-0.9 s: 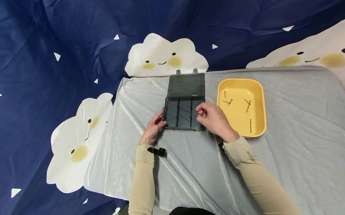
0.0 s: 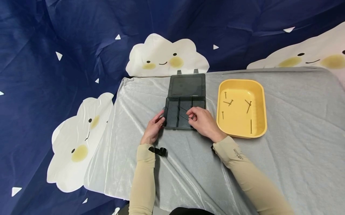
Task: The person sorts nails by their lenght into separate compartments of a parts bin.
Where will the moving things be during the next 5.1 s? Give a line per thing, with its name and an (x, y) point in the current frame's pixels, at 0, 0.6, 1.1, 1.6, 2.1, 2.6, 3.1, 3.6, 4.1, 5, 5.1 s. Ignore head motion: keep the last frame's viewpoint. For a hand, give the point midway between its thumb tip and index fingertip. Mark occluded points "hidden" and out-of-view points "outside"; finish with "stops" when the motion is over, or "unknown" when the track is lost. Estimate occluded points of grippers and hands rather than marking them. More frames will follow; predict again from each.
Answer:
long dark nail: (249, 107) (249, 107) (249, 107) (249, 107) (249, 107) hidden hidden hidden hidden (239, 115) (239, 116)
medium dark nail: (247, 102) (247, 102) (247, 102) (247, 102) (247, 102) (247, 102) (247, 102) (247, 102) (245, 107) (240, 116) (240, 117)
right hand: (193, 117) (189, 118) (195, 113) (207, 109) (228, 106) (243, 110) (250, 107) (248, 114) (247, 113) (245, 116) (245, 117)

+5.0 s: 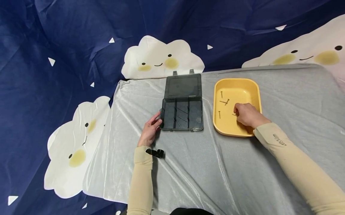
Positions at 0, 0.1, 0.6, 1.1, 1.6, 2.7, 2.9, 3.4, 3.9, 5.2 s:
long dark nail: (234, 114) (234, 115) (234, 115) (234, 115) (234, 115) (226, 105) (222, 104) (209, 101) (198, 101) (181, 109)
right hand: (241, 115) (241, 116) (240, 118) (240, 117) (240, 115) (232, 107) (228, 105) (214, 102) (203, 103) (185, 108)

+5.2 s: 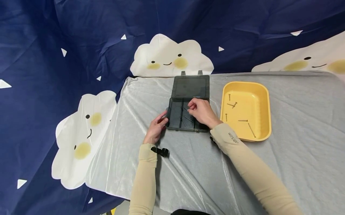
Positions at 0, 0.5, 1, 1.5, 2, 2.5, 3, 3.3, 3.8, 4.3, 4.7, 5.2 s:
right hand: (193, 108) (199, 106) (213, 104) (236, 110) (255, 118) (256, 129) (257, 129) (257, 129) (254, 131) (252, 133) stops

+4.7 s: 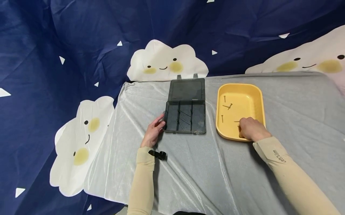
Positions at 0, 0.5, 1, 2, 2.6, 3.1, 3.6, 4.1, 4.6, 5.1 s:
long dark nail: hidden hidden (238, 123) (231, 113) (213, 104) (193, 101) (187, 106) (185, 108) (186, 113) (186, 113)
right hand: (247, 133) (246, 133) (243, 128) (237, 116) (219, 107) (198, 104) (191, 105) (190, 105) (192, 103) (197, 101)

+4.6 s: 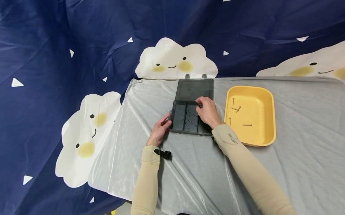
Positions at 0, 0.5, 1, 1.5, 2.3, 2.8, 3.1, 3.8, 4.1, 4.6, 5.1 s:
right hand: (200, 104) (206, 101) (220, 98) (239, 103) (251, 121) (250, 125) (251, 125) (252, 131) (252, 132) (252, 131) (251, 125)

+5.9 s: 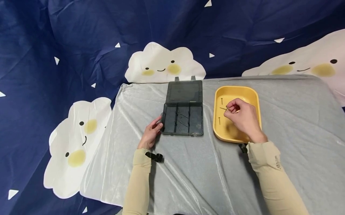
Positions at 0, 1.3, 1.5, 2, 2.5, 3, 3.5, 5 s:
medium dark nail: (227, 110) (207, 117) (203, 120) (196, 124) (194, 126) (194, 131) stops
right hand: (232, 110) (212, 118) (208, 121) (201, 125) (200, 126) (207, 118) (224, 109) (222, 120)

